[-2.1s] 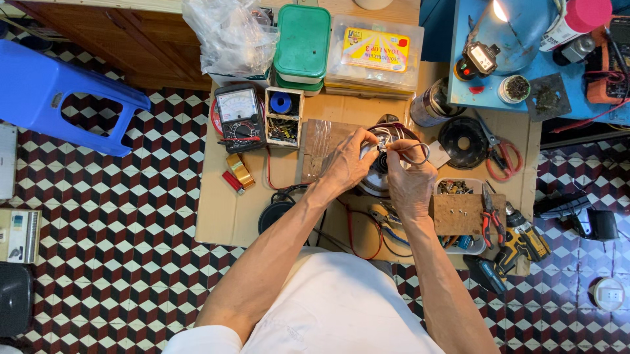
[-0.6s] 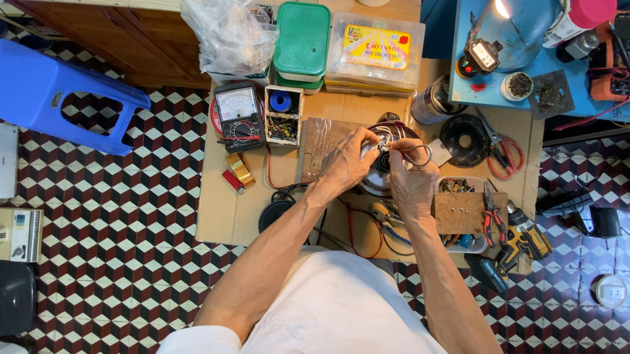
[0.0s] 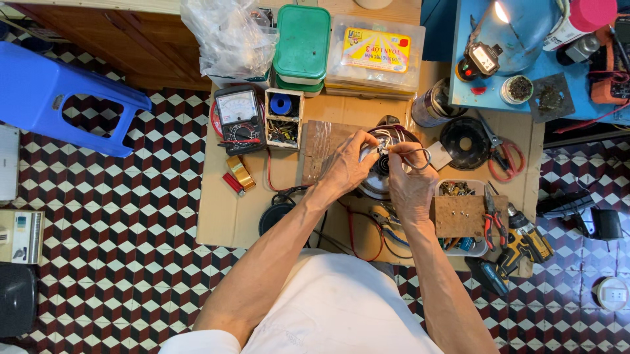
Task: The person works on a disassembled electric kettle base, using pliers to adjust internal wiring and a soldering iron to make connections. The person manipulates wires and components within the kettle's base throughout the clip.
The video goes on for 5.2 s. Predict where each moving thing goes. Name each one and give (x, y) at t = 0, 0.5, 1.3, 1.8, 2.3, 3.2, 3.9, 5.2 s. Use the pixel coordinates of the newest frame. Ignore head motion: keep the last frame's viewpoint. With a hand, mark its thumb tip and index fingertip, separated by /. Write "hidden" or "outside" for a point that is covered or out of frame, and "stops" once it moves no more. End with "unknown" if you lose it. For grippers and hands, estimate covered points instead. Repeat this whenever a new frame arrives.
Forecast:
looped white insulated wire: (417, 156) (416, 155) (419, 155) (417, 155) (418, 153) (418, 147) (425, 144) (436, 140)
left hand: (376, 155)/(372, 142) (376, 154)/(372, 142) (373, 159)/(373, 147) (374, 158)/(373, 146) (374, 158)/(376, 145) (369, 153)/(364, 145) (368, 143)/(362, 142) (371, 154)/(367, 142)
right hand: (392, 152)/(395, 150) (392, 154)/(395, 151) (390, 154)/(394, 151) (389, 153)/(391, 151) (394, 152)/(396, 150) (391, 148)/(394, 148) (398, 146)/(399, 143) (406, 145)/(408, 143)

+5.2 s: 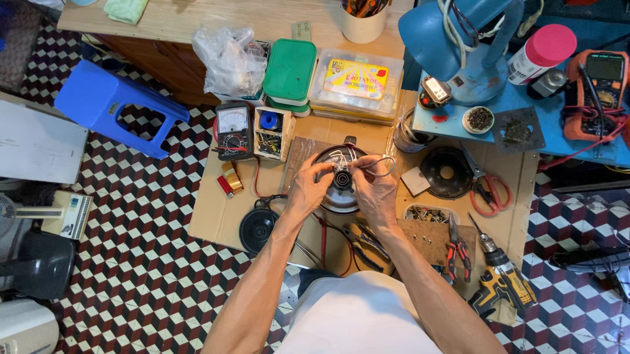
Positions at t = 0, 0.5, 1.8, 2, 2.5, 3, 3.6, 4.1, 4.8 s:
looped white insulated wire: (382, 165) (369, 165) stops

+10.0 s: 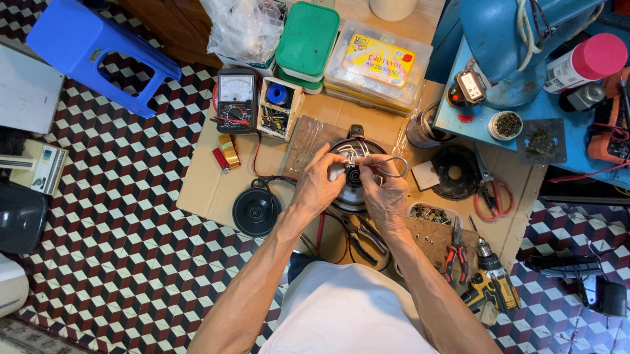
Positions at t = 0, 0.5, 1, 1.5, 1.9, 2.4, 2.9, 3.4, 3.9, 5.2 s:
looped white insulated wire: (394, 166) (376, 185) (382, 185) (390, 171) (392, 171) (390, 168) (391, 166) (387, 165) (392, 166) (436, 171)
left hand: (341, 176)/(341, 160) (342, 177)/(343, 160) (342, 178)/(341, 162) (343, 176)/(342, 159) (343, 175)/(339, 158) (342, 176)/(340, 158) (342, 176)/(343, 159) (341, 175)/(340, 159) (342, 177)/(340, 159) (350, 157)/(342, 158)
right hand: (363, 167)/(364, 163) (359, 175)/(359, 170) (356, 173)/(358, 169) (359, 167)/(358, 163) (359, 166)/(358, 162) (359, 166)/(359, 163) (359, 166)/(359, 162) (357, 167)/(357, 163) (357, 166)/(357, 162) (394, 175)/(393, 172)

